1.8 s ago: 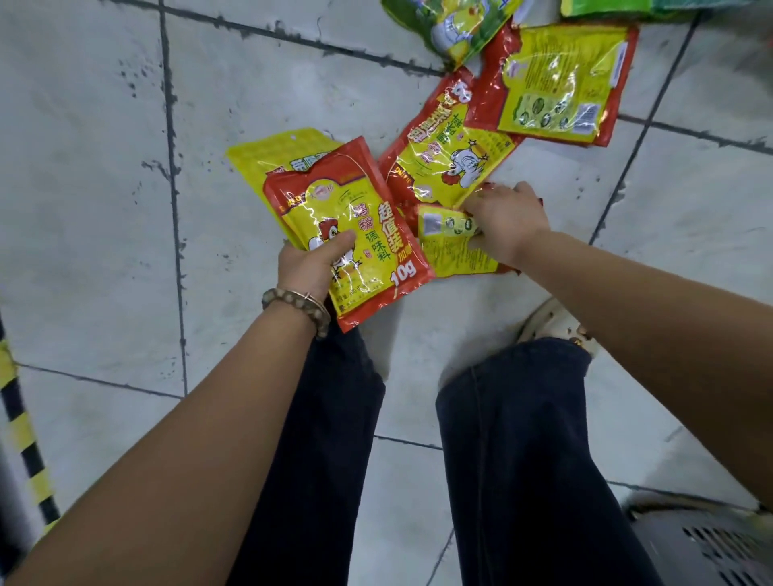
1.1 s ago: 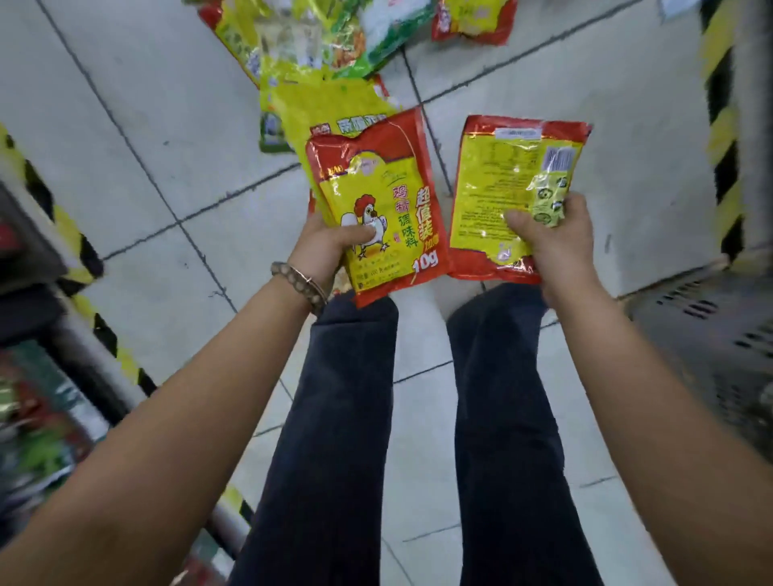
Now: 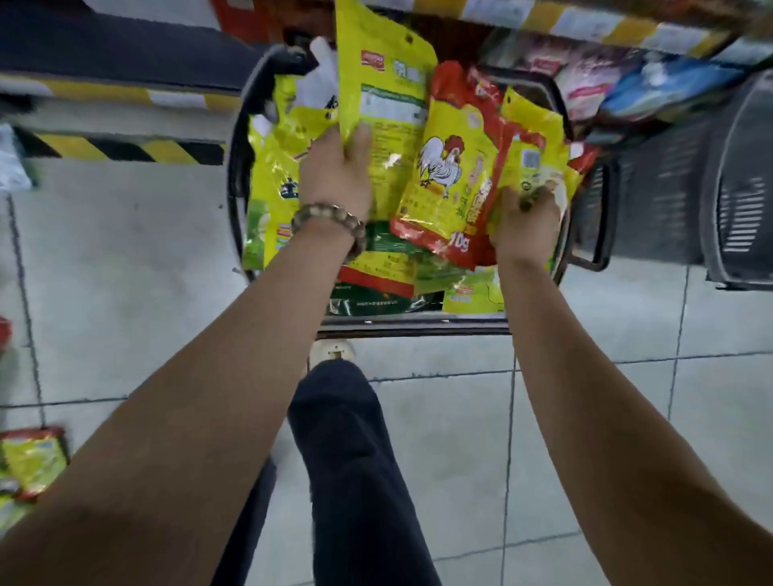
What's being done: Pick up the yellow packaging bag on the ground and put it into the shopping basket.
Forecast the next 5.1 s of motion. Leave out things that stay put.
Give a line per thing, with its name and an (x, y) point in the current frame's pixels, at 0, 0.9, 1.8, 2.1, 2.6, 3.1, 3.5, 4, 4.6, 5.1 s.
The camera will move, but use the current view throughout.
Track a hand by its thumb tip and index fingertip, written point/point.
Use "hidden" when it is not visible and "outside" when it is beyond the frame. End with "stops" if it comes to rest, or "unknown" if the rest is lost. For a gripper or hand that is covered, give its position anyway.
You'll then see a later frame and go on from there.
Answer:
large yellow bag with green band: (384, 133) (369, 142) (379, 151) (375, 146) (368, 183) stops
red-edged yellow chicken seasoning packet: (449, 169) (500, 217) (481, 217) (481, 206) (487, 214) stops
red-edged yellow chicken seasoning packet: (522, 181) hidden hidden hidden (529, 242) stops
red-edged yellow chicken seasoning packet: (90, 494) (90, 494) (90, 494) (90, 494) (90, 494) (90, 494) (90, 494) (93, 495) (122, 455) (144, 441)
red-edged yellow chicken seasoning packet: (127, 483) (127, 483) (127, 483) (127, 483) (127, 483) (127, 483) (127, 483) (127, 483) (123, 509) (118, 501)
left hand: (361, 114)/(347, 127) (473, 249)/(471, 149) (436, 196)/(428, 120) (431, 192)/(421, 117) (295, 276)/(273, 222) outside outside (113, 547)/(97, 549) (130, 507)/(117, 510) (125, 501)/(124, 500)
right hand: (514, 183)/(534, 186) (509, 249)/(522, 243) (476, 229)/(530, 202) (477, 218)/(533, 185) (431, 239)/(473, 185) (78, 466)/(55, 408) (31, 584)/(22, 541) (68, 517)/(90, 482) (116, 475)/(107, 470) (132, 466)/(130, 450)

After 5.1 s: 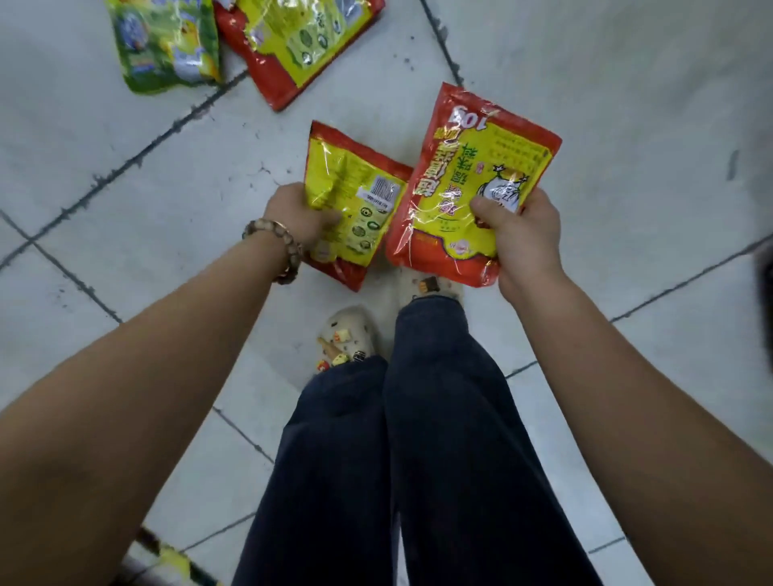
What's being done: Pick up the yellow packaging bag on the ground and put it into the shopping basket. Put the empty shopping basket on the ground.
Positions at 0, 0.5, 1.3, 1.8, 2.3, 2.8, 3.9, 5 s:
red-edged yellow chicken seasoning packet: (473, 187) outside outside outside outside outside outside hidden
red-edged yellow chicken seasoning packet: (353, 205) outside outside outside outside outside outside hidden
left hand: (339, 213)/(327, 206) (747, 429)/outside outside outside outside outside outside unknown
right hand: (468, 203)/(485, 181) outside outside outside outside outside outside unknown

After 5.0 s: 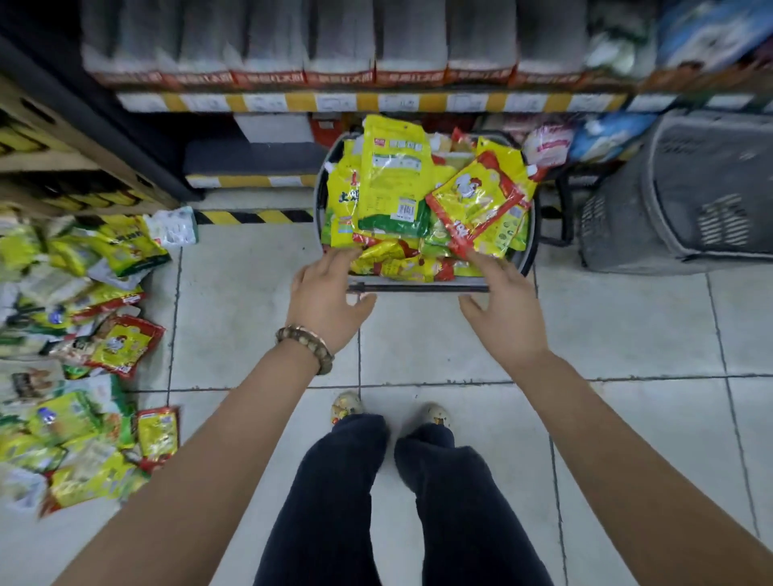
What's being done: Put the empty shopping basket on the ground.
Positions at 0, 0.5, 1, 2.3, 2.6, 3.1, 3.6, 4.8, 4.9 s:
gray plastic shopping basket: (688, 193) (688, 193) (688, 193) (688, 193) (688, 193) (688, 193) (707, 205) (676, 351) (665, 364)
left hand: (371, 290)/(361, 247) (453, 494)/(430, 365) outside outside outside outside (766, 236)/(745, 266) (729, 443)/(725, 452) (715, 459)/(712, 467)
right hand: (464, 293)/(467, 249) (698, 574)/(719, 464) outside outside outside outside (765, 126)/(749, 107) (682, 275)/(681, 267) (664, 289)/(661, 279)

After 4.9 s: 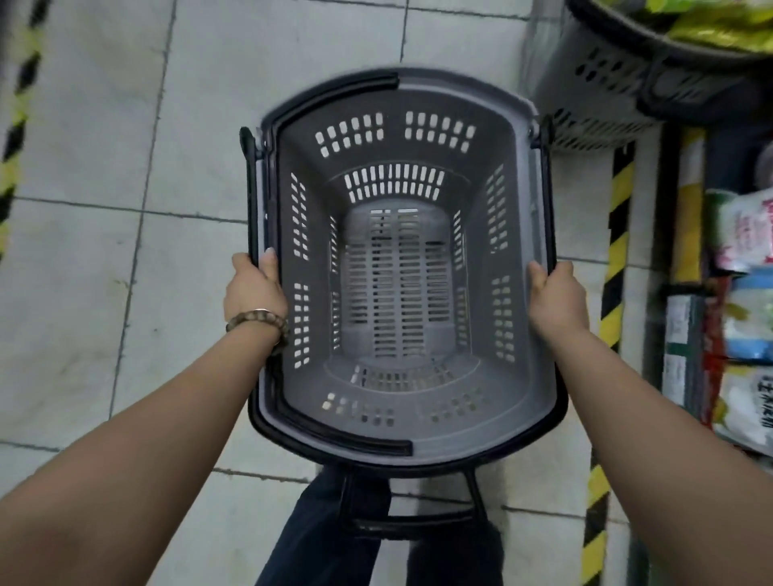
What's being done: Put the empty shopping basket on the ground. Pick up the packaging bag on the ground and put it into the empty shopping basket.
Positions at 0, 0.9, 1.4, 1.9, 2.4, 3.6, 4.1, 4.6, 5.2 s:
gray plastic shopping basket: (402, 275) (358, 3) outside outside outside (590, 61) stops
left hand: (262, 247)/(249, 268) outside outside outside outside outside outside outside outside
right hand: (537, 259)/(547, 278) outside outside outside outside outside outside outside outside

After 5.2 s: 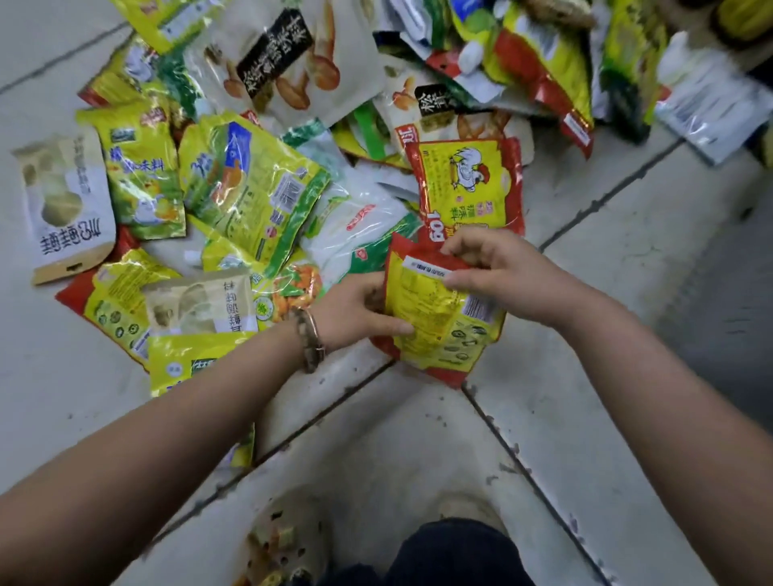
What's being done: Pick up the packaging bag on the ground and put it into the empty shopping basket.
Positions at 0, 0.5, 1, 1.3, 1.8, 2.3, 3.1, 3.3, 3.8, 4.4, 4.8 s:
red-edged yellow chicken seasoning packet: (441, 308) (392, 313) (320, 312) (248, 324) outside outside (163, 315) (171, 264) hidden outside outside
red-edged yellow chicken seasoning packet: (469, 187) (468, 186) (424, 241) (306, 334) (68, 368) (113, 348) (243, 333) (262, 301) hidden outside outside
yellow and green chicken essence packet: (193, 362) (193, 362) (193, 362) (193, 362) (218, 412) (261, 312) (336, 303) (384, 289) hidden outside outside
left hand: (411, 337)/(421, 295) (371, 301)/(378, 293) (294, 294)/(306, 287) (295, 334)/(287, 310) (73, 368)/(39, 363) (107, 354)/(84, 341) (228, 331)/(209, 313) (236, 325)/(234, 287) unknown
right hand: (436, 286)/(435, 272) (459, 243)/(475, 170) (439, 216)/(454, 165) (313, 304)/(303, 276) (209, 397)/(215, 322) (271, 293)/(277, 272) (329, 328)/(333, 332) (392, 302)/(400, 313) unknown

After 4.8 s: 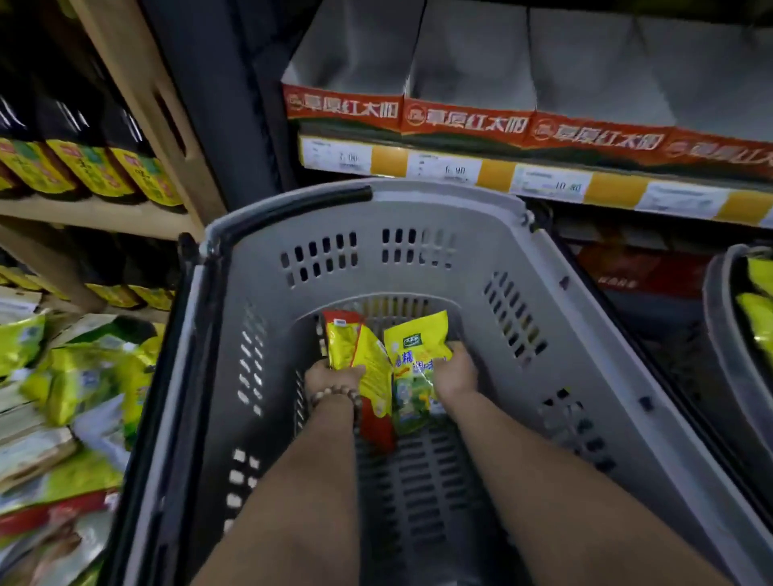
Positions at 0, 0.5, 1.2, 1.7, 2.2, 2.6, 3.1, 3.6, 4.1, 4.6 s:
red-edged yellow chicken seasoning packet: (342, 342) (337, 366) hidden hidden hidden hidden hidden hidden hidden hidden
red-edged yellow chicken seasoning packet: (373, 381) (370, 394) (362, 425) (362, 425) hidden hidden hidden hidden hidden hidden
yellow and green chicken essence packet: (418, 369) (415, 369) (420, 395) (420, 395) hidden hidden hidden hidden hidden hidden
large red-edged yellow chicken seasoning bag: (58, 495) (58, 495) (58, 495) (58, 495) (58, 495) (58, 495) (38, 485) outside outside outside
left hand: (365, 367)/(352, 372) (345, 376)/(328, 370) (373, 355)/(364, 324) (41, 540)/(63, 451) outside outside outside outside outside outside
right hand: (440, 360)/(443, 348) (414, 392)/(418, 356) (424, 377)/(421, 330) (163, 513)/(178, 415) outside (60, 523)/(70, 472) (70, 491)/(56, 466) outside outside outside

